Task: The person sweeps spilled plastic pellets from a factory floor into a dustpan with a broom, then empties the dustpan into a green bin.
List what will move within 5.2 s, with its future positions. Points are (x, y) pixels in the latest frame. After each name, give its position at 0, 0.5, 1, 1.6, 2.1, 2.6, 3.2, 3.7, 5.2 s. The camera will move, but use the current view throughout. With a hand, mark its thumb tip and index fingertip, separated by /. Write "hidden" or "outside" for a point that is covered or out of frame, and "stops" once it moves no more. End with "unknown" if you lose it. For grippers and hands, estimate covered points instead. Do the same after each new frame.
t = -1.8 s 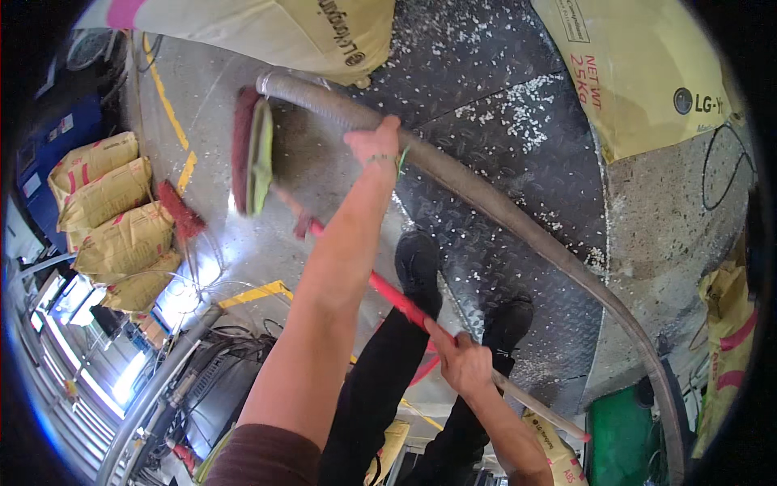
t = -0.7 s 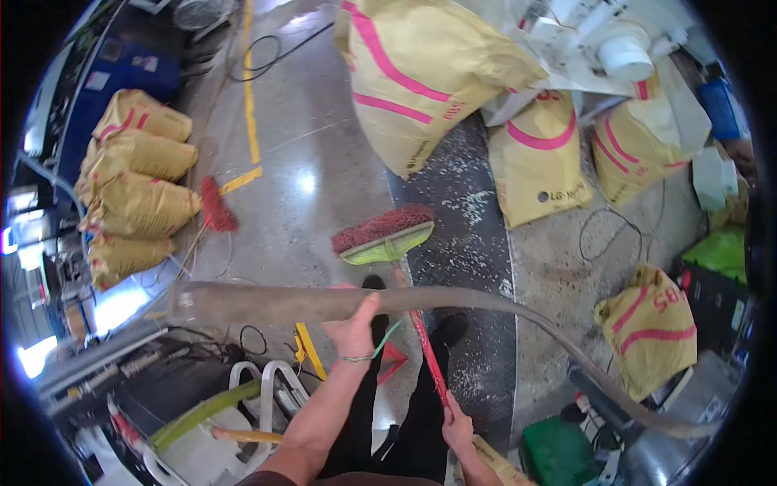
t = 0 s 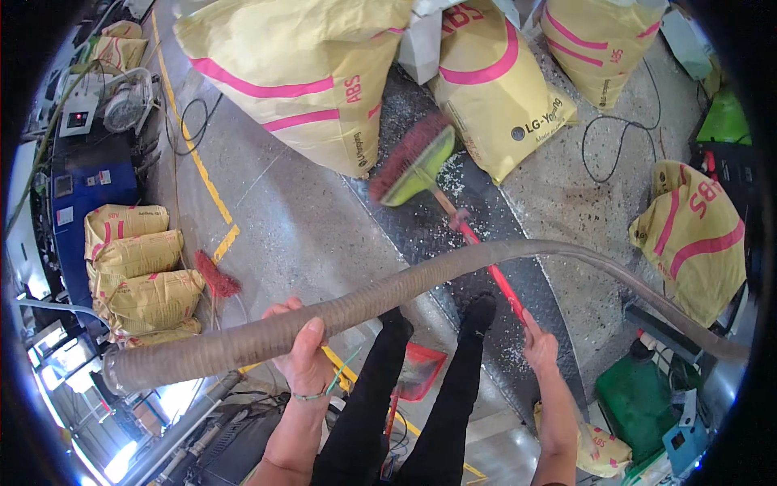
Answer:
red-handled broom with green head: (483, 255) (501, 266) (494, 266) (487, 307) (515, 356) (538, 395) (596, 349) (583, 367) (592, 381)
gray-brown ribbed suction hose: (467, 258) (518, 246) (566, 253) (595, 252) (627, 277) stops
left hand: (312, 323)/(285, 308) (421, 303)/(373, 274) (449, 333)/(402, 305) (434, 121)/(405, 116) (429, 258)/(423, 250) (368, 391)/(364, 384) (462, 442)/(464, 435) (446, 438)/(448, 431) (531, 403)/(537, 394)
right hand: (526, 326)/(524, 306) (542, 323)/(539, 304) (526, 325)/(526, 305) (501, 381)/(505, 363) (496, 429)/(505, 417) (519, 456)/(526, 445) (570, 388)/(574, 380) (550, 413)/(556, 405) (559, 420)/(564, 414)

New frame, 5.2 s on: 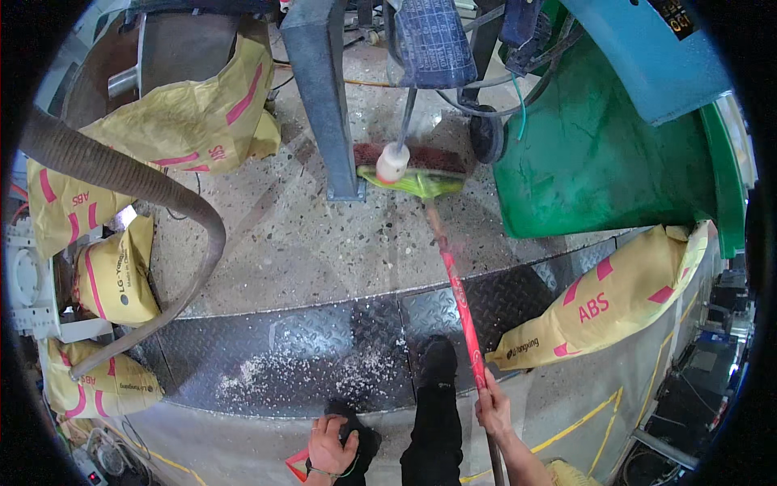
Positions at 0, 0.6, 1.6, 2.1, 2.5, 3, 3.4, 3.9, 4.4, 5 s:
red-handled broom with green head: (455, 282) (421, 220) (491, 248) (401, 151) (413, 175) (473, 210) (467, 229) (475, 251) (484, 267) (474, 247)
thin orange tube: (370, 84) (370, 84) (370, 84) (370, 84) (370, 84) (370, 84) (370, 84) (392, 236) (376, 405) (84, 358)
left hand: (354, 435)/(343, 422) (314, 378)/(305, 369) (296, 352)/(289, 347) (288, 374)/(280, 370) (300, 360)/(292, 354) (302, 347)/(295, 342) (396, 260)/(405, 245) (403, 249)/(406, 244) (352, 399)/(356, 394) (106, 400)/(108, 393)
right hand: (482, 378)/(486, 358) (452, 286)/(454, 268) (534, 333)/(532, 313) (430, 179)/(426, 163) (467, 212)/(456, 191) (532, 299)/(530, 277) (506, 313)/(506, 292) (497, 332)/(501, 311) (513, 335)/(514, 319) (507, 326)/(509, 306)

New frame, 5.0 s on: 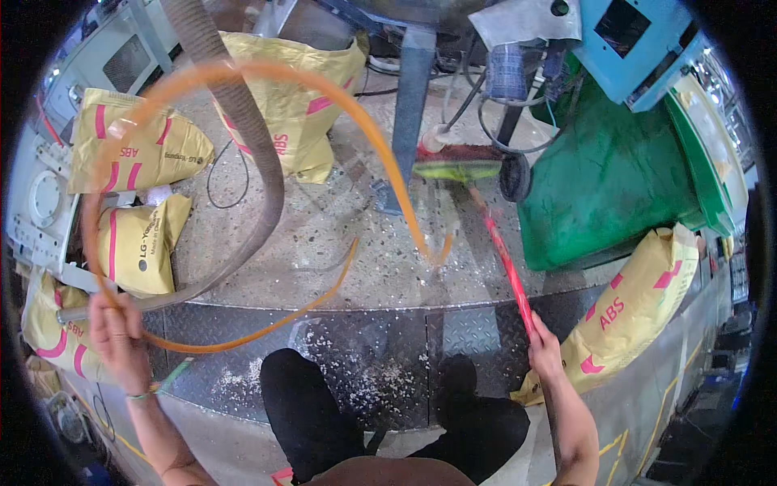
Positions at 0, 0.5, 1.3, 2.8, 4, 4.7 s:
red-handled broom with green head: (505, 261) (441, 213) (469, 357) (444, 372) (562, 333) (562, 333)
thin orange tube: (97, 273) (24, 269) (25, 263) hidden hidden hidden
left hand: (113, 310)/(120, 305) (56, 337)/(61, 328) (36, 315)/(42, 308) unknown
right hand: (532, 334)/(533, 317) (490, 247)/(482, 232) (561, 438)/(558, 414) (547, 474)/(538, 441) (657, 177)/(660, 199) (741, 204)/(737, 197)

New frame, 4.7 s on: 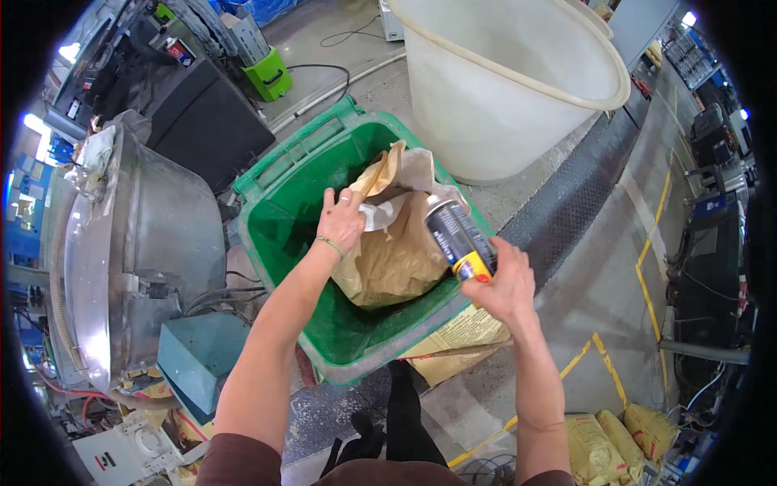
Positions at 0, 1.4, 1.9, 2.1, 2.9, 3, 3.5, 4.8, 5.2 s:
thin orange tube: (368, 185) (241, 249) (255, 244) (247, 238) hidden hidden hidden hidden outside
black and yellow spray can: (459, 241) (402, 298) (352, 275) (349, 284) hidden hidden hidden hidden hidden
open brown paper sack with white lining: (395, 233) (346, 266) (379, 267) (374, 266) stops
left hand: (358, 222)/(355, 218) (261, 290)/(259, 285) (276, 284)/(275, 278) (273, 281)/(272, 274) unknown
right hand: (471, 283)/(493, 240) (447, 291)/(435, 267) (392, 282)/(379, 257) (380, 285)/(368, 258) (139, 102)/outside unknown

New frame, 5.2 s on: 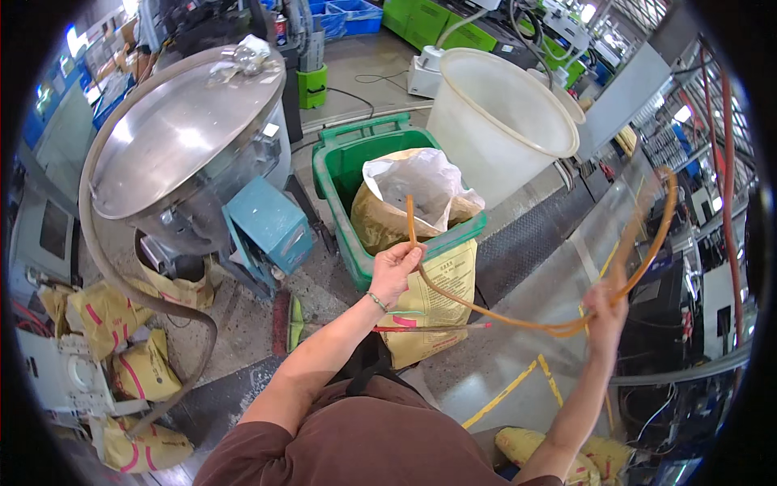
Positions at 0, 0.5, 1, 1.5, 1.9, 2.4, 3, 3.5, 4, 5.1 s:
red-handled broom with green head: (382, 329) (382, 329) (382, 329) (382, 329) (382, 329) (382, 329) (382, 329) (382, 329) (382, 329) (362, 316)
thin orange tube: (595, 316) (415, 241) (363, 262) (523, 178) (499, 172) (468, 174) (399, 227) (406, 219) (389, 186) hidden
open brown paper sack with white lining: (413, 198) (413, 198) (413, 198) (413, 198) (413, 198) (411, 203) (410, 205) (409, 202) (392, 196) (391, 212)
left hand: (419, 251)/(424, 248) (390, 242)/(393, 241) (368, 256)/(372, 257) (353, 241)/(356, 239) (387, 223)/(360, 241) (378, 237)/(368, 234) (370, 235)/(362, 228) (383, 226)/(370, 222) (377, 247)/(367, 250) (380, 439)/(360, 442)
right hand: (599, 287)/(616, 262) (413, 285)/(448, 243) (377, 294)/(398, 255) (504, 176)/(517, 165) (497, 161)/(506, 158) (452, 171)/(466, 165) (430, 220)/(422, 214) (390, 245)/(379, 229) (417, 192)/(408, 177) (385, 326)/(382, 313)

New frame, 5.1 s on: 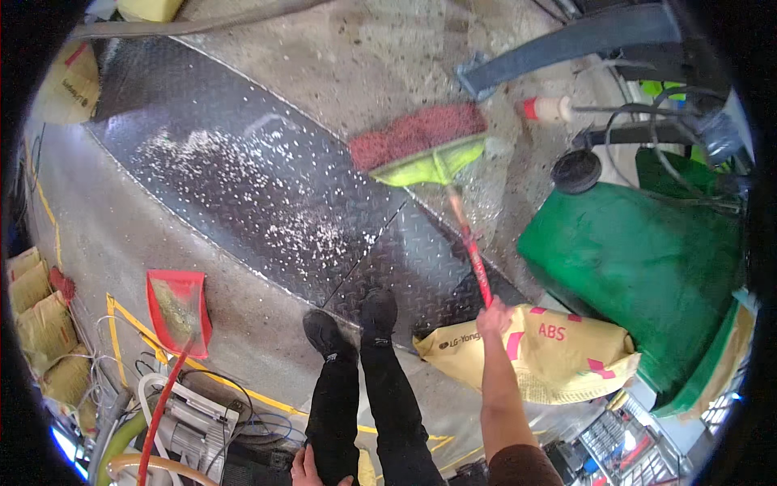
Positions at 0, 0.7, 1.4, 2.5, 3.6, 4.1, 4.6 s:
red-handled broom with green head: (476, 261) (540, 215) (529, 235) (482, 366) (524, 387) (457, 377) (494, 469)
yellow ABS sack with pink stripes: (534, 352) (534, 352) (534, 352) (534, 352) (514, 424) (479, 416) (479, 416)
left hand: (349, 479)/(308, 447) (353, 470)/(314, 436) (340, 473)/(302, 438) (292, 452)/(279, 419) (280, 444)/(277, 431) (294, 440)/(294, 425) outside
right hand: (481, 311)/(499, 295) (549, 249)/(555, 236) (531, 304)/(535, 287) (463, 424)/(469, 410) (525, 403)/(520, 398) (445, 412)/(450, 396) (458, 464)/(466, 454)

